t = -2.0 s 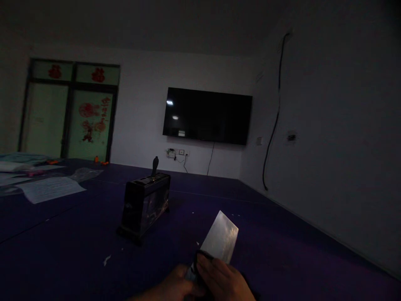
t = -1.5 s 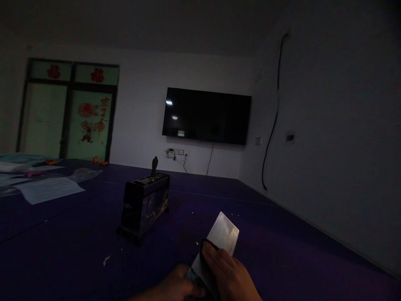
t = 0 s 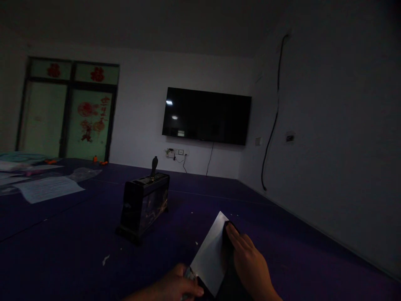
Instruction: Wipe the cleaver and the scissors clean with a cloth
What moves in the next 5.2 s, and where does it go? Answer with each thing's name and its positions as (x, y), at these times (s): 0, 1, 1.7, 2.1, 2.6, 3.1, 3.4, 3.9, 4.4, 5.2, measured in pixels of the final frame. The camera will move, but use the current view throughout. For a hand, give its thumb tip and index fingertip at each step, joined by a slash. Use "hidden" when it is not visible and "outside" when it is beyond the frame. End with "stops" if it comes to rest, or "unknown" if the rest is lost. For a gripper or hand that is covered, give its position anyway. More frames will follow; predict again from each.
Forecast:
steel cleaver: (211, 254) (213, 257) (212, 255) (212, 255) (213, 256) (212, 253) (211, 253) (214, 254) (216, 262) (213, 257)
dark cloth: (229, 259) (227, 258) (220, 256) (225, 255) (225, 259) (219, 259) (216, 260) (214, 260) (230, 255) (229, 256)
left hand: (201, 293)/(192, 285) (201, 300)/(194, 284) (203, 295)/(195, 286) (201, 297)/(194, 284) (200, 300)/(196, 286) (201, 296)/(201, 287) (197, 295)/(198, 284) outside/(201, 288) outside/(194, 284) (202, 300)/(193, 282)
right hand: (241, 249)/(225, 227) (238, 250)/(221, 230) (233, 255)/(215, 237) (237, 253)/(219, 234) (237, 254)/(217, 240) (235, 263)/(212, 244) (231, 263)/(209, 248) (227, 265)/(207, 244) (241, 249)/(224, 226) (241, 251)/(225, 227)

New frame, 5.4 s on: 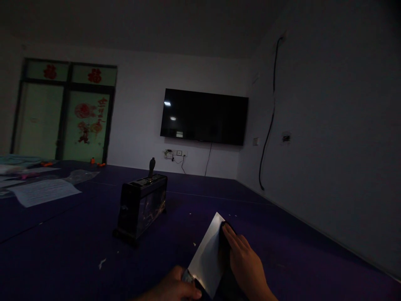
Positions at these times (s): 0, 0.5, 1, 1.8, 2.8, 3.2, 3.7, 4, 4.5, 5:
dark cloth: (226, 256) (227, 258) (220, 254) (212, 259) (225, 253) (223, 254) (215, 254) (222, 253) (226, 259) (225, 260)
right hand: (237, 251)/(222, 228) (240, 251)/(225, 229) (232, 253)/(216, 235) (224, 261)/(207, 243) (237, 248)/(223, 224) (236, 250)/(220, 227) (228, 257)/(211, 235) (233, 251)/(217, 229) (239, 251)/(224, 227) (237, 253)/(223, 228)

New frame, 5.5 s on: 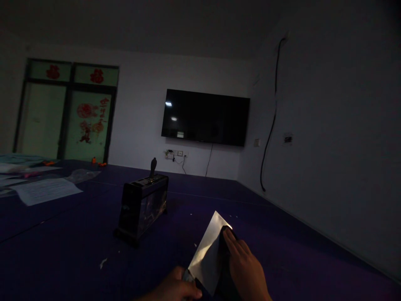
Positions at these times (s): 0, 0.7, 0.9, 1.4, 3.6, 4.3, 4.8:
steel cleaver: (209, 253) (214, 264) (213, 260) (212, 260) (208, 251) (206, 247) (204, 245)
dark cloth: (225, 263) (227, 258) (218, 258) (225, 258) (226, 262) (198, 267) (219, 265)
left hand: (195, 297)/(191, 286) outside/(193, 290) outside/(195, 290) outside/(193, 288) (194, 294)/(189, 283) unknown
right hand: (238, 256)/(223, 230) (238, 252)/(223, 228) (231, 258)/(215, 234) (238, 254)/(224, 229) (240, 253)/(225, 228) (205, 278)/(192, 263) (234, 261)/(214, 236)

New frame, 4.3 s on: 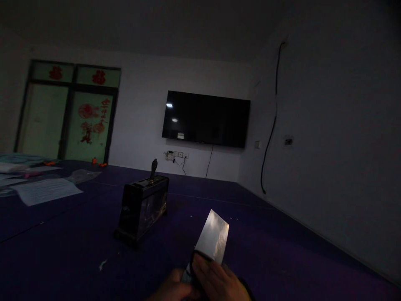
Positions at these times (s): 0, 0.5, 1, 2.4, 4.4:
steel cleaver: (206, 250) (205, 247) (203, 243) (198, 240) (211, 247)
dark cloth: (198, 269) (220, 267) (197, 271) (198, 276) (198, 272)
right hand: (205, 281)/(192, 265) (234, 264)/(214, 239) (205, 285)/(193, 271) (205, 286)/(193, 274) (204, 285)/(192, 269)

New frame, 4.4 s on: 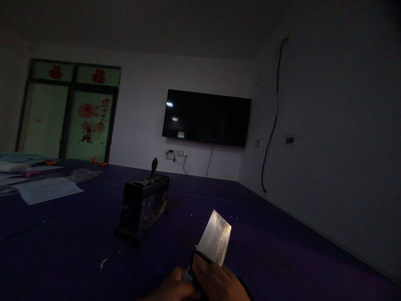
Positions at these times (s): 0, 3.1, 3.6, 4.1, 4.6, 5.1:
steel cleaver: (211, 246) hidden (214, 248) (214, 252) (213, 261) (213, 251)
dark cloth: (198, 270) (218, 257) (205, 266) (210, 264) (226, 256) (210, 264)
right hand: (205, 283)/(192, 267) (229, 257)/(212, 238) (215, 271)/(200, 253) (222, 265)/(205, 247) (237, 254)/(219, 234) (224, 264)/(206, 247)

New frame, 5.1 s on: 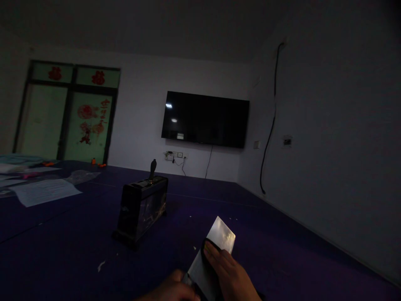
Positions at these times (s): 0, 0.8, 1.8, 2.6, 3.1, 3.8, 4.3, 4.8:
steel cleaver: (212, 253) (206, 233) (168, 155) (168, 161) (174, 166) (174, 174) (175, 178) (175, 178)
dark cloth: (209, 266) (222, 264) (236, 270) (236, 269) (235, 262) (233, 267) (231, 272) (232, 276)
black-handled scissors: (153, 169) (153, 169) (153, 169) (153, 169) (153, 169) (153, 169) (153, 169) (155, 139)
left hand: (196, 291)/(193, 290) (193, 278)/(188, 272) (155, 141)/(156, 139) (159, 141)/(160, 144) (174, 151)/(174, 157) (175, 177)/(176, 182) unknown
right hand: (222, 266)/(204, 249) (236, 264)/(216, 247) (245, 270)/(225, 259) (244, 268)/(225, 258) (241, 262)/(225, 255) (239, 265)/(223, 258) (236, 271)/(221, 262) (235, 273)/(221, 262)

